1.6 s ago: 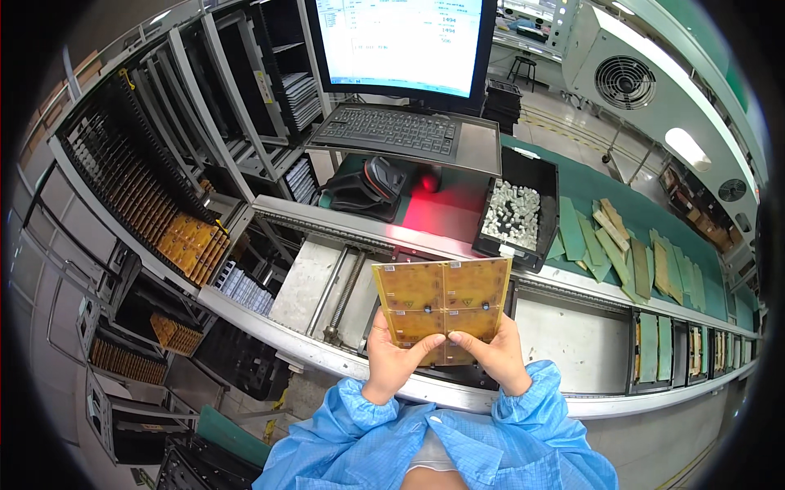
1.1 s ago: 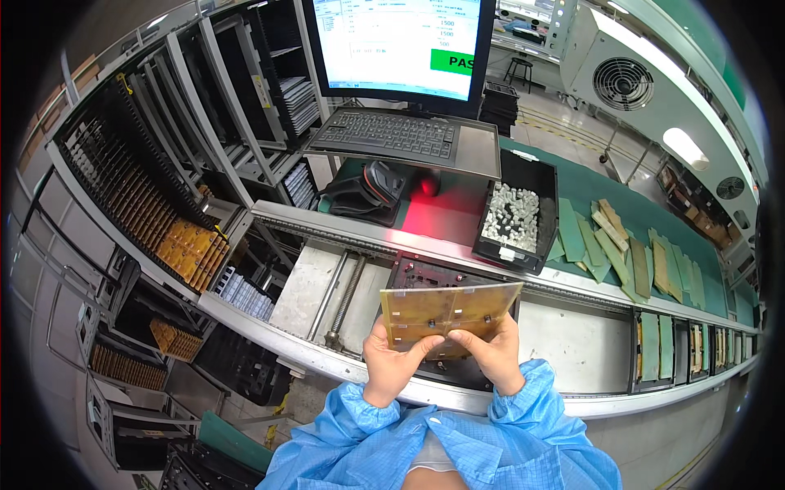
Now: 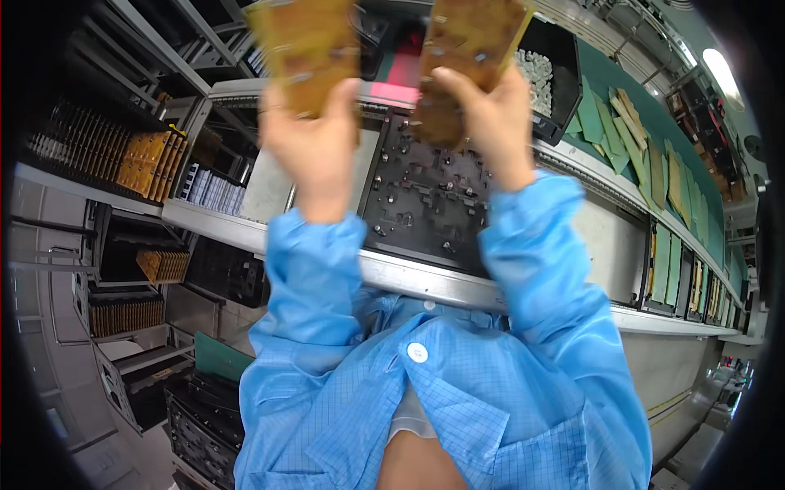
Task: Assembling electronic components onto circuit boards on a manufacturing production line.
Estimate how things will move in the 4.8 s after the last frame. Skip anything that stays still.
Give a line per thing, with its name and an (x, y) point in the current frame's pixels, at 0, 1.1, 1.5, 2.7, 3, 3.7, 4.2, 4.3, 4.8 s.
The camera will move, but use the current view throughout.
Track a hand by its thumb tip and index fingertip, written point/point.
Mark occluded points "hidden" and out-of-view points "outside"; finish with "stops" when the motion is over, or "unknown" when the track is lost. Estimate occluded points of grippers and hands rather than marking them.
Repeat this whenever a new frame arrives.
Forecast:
orange circuit board strip: (466, 64) (459, 162) (459, 164) (468, 169) (468, 171) (474, 168) (476, 172) stops
orange circuit board strip: (313, 55) (242, 181) (253, 183) (264, 186) (260, 191) (284, 178) (274, 192) (271, 191) (276, 200)
left hand: (353, 79)/(308, 62) (268, 177)/(239, 173) (280, 183)/(251, 176) (294, 186)/(264, 176) (291, 193)/(260, 183) (314, 186)/(281, 173) (305, 197)/(274, 186) (303, 196)/(274, 186) (293, 198)/(268, 183)
right hand: (437, 71)/(454, 46) (467, 209)/(459, 167) (476, 186)/(472, 146) (466, 163)/(459, 143) (413, 133)/(414, 118) (475, 192)/(457, 175) (500, 194)/(484, 169) (498, 217)/(483, 191) (542, 212)/(537, 188)

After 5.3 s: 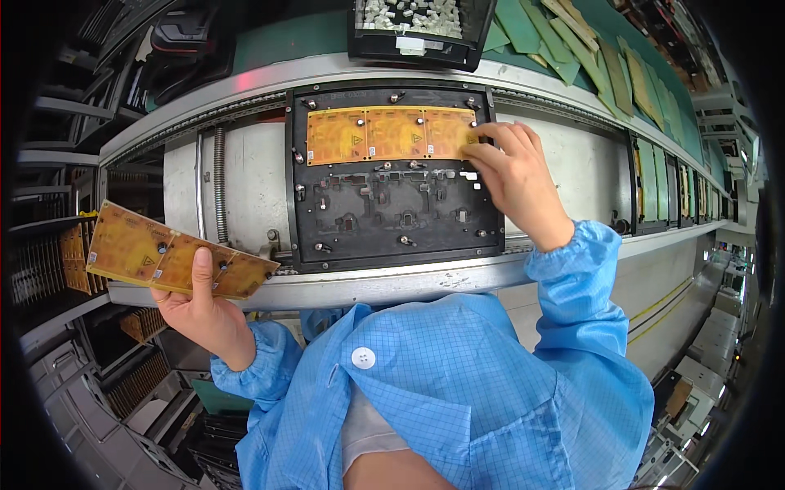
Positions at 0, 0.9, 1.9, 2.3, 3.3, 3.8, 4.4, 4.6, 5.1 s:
orange circuit board strip: (392, 134) (396, 132) (406, 136) (407, 135) (413, 143) (407, 130) (409, 132) (404, 132) (415, 132)
orange circuit board strip: (179, 260) (174, 254) (538, 175) (535, 176) (554, 163) (551, 165) (553, 167) (557, 160) (419, 165)
black board carrier fixture: (395, 173) (395, 173) (395, 173) (395, 173) (400, 170) (411, 169) stops
left hand: (201, 251)/(171, 245) (201, 248)/(166, 239) (369, 162)/(378, 107) (362, 164)/(374, 109) (471, 104)/(459, 98) (443, 156)/(461, 124) (436, 174)/(416, 120) (429, 176)/(399, 125) (339, 151)/(337, 120)
right hand: (480, 169)/(469, 148) (456, 167)/(426, 147) (542, 195)/(526, 174) (539, 199)/(522, 177) (560, 180)/(543, 165) (558, 180)/(543, 166) (558, 182)/(545, 167) (558, 183)/(547, 161) (482, 190)/(470, 154)

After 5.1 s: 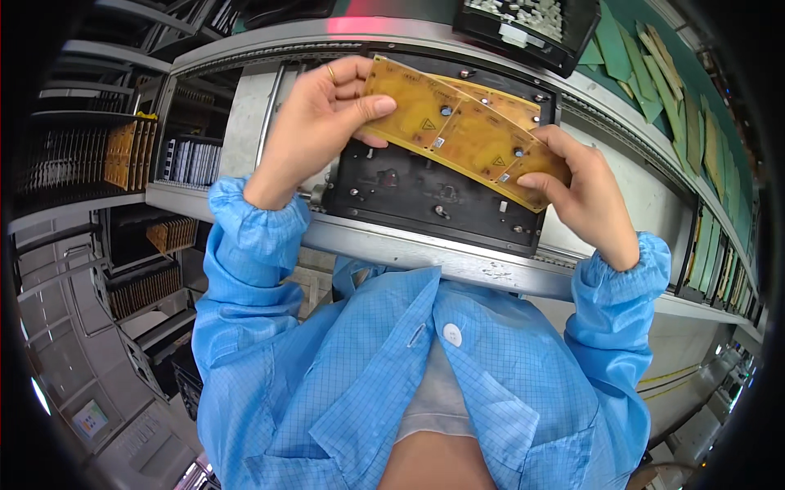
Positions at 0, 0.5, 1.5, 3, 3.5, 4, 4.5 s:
orange circuit board strip: (470, 137) (452, 168) (461, 169) (471, 179) stops
left hand: (392, 100)/(398, 73) (369, 149)/(373, 121) (425, 165)/(431, 136) (441, 126)/(464, 103) (381, 205)/(380, 196) (443, 215)/(436, 187) (476, 207)/(465, 201)
right hand: (528, 184)/(525, 142) (514, 174)/(495, 149) (508, 220)/(502, 187) (540, 158)/(546, 154) (541, 249)/(547, 226) (552, 241)/(555, 233) (553, 239)/(554, 236)

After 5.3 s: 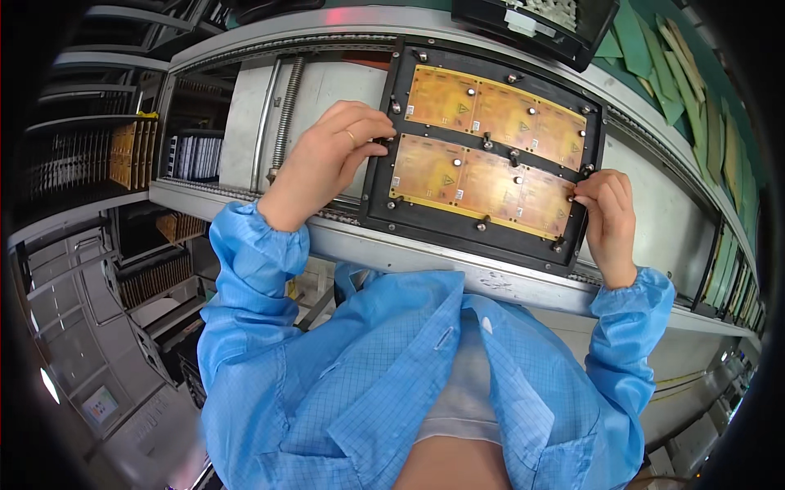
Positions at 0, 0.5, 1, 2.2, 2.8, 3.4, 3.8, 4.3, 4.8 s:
black board carrier fixture: (494, 151) (494, 151) (494, 151) (494, 151) (494, 151) (471, 143) (461, 142) stops
left hand: (377, 147)/(386, 130) (392, 145)/(398, 132) (403, 112)/(398, 96) (490, 62)/(472, 42) (505, 83)/(512, 80) (552, 12)/outside (534, 4)/outside outside (451, 171)/(460, 164)
right hand: (580, 198)/(581, 194) (598, 181)/(599, 158) (589, 164)/(588, 162) (587, 108)/(596, 104) (574, 97)/(594, 105) (560, 134)/(560, 148) (553, 130)/(551, 140) (579, 130)/(568, 138) (588, 130)/(570, 138)

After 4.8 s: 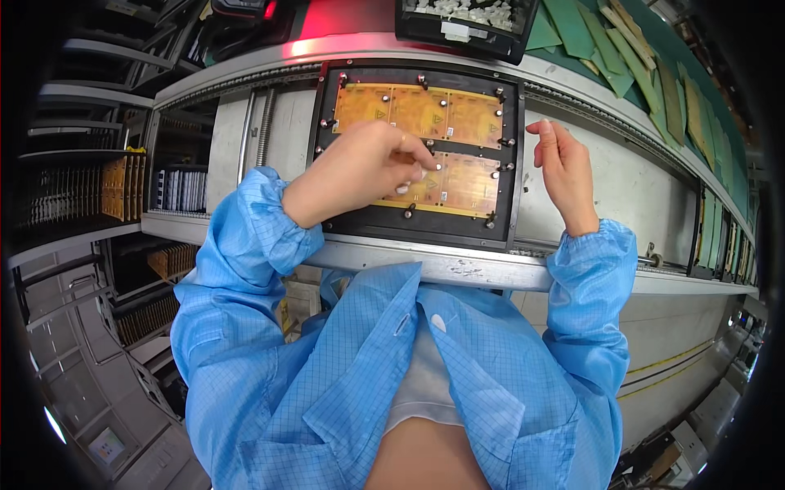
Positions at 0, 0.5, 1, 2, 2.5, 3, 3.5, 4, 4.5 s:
small white connector: hidden (442, 184) (545, 148) (478, 97) (501, 102) (525, 109) stops
small white connector: hidden (356, 142) (359, 119) (319, 129) (338, 121) (384, 87) (394, 89) (401, 87) (408, 85)
small white connector: hidden (419, 174) (419, 174) (419, 174) (419, 174) (439, 176) (494, 166) (462, 96) (453, 92)
small white connector: hidden (400, 168) (400, 168) (400, 168) (400, 168) (400, 168) (400, 168) (400, 168) (421, 167)
left hand: (419, 174)/(426, 168) (348, 134)/(360, 132) (345, 116)/(354, 118) (317, 132)/(326, 125) (331, 120)/(339, 107) (369, 87)/(373, 77) (384, 88)/(390, 81) (409, 138)/(411, 125) (435, 176)/(433, 165)
right hand: (541, 122)/(528, 133) (452, 192)/(446, 176) (545, 149)/(536, 137) (495, 101)/(483, 90) (449, 137)/(441, 119) (449, 184)/(445, 166) (504, 176)/(498, 160) (471, 97)/(469, 88) (462, 94)/(457, 84)

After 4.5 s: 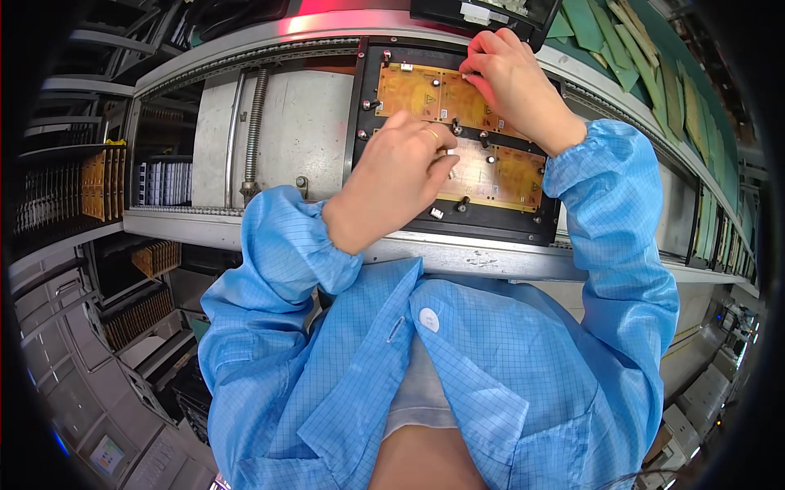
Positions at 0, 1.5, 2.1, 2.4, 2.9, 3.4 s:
small white connector: (465, 75) (481, 78) stops
small white connector: (451, 152) (419, 132) (426, 127) (422, 136) (427, 133) hidden
small white connector: hidden (560, 149) (579, 159) (561, 161) (549, 158) (556, 162)
small white connector: (437, 213) (437, 213) (437, 213) (437, 213) (448, 216) (448, 174)
left hand: (451, 162)/(449, 150) (404, 139)/(412, 127) (408, 139)/(420, 127) (410, 136)/(416, 127) (454, 214)/(466, 199) (462, 184)/(462, 172)
right hand: (474, 78)/(469, 67) (563, 159)/(558, 145) (576, 165)/(575, 149) (552, 162)/(550, 152) (548, 160)/(540, 150) (549, 162)/(546, 155)

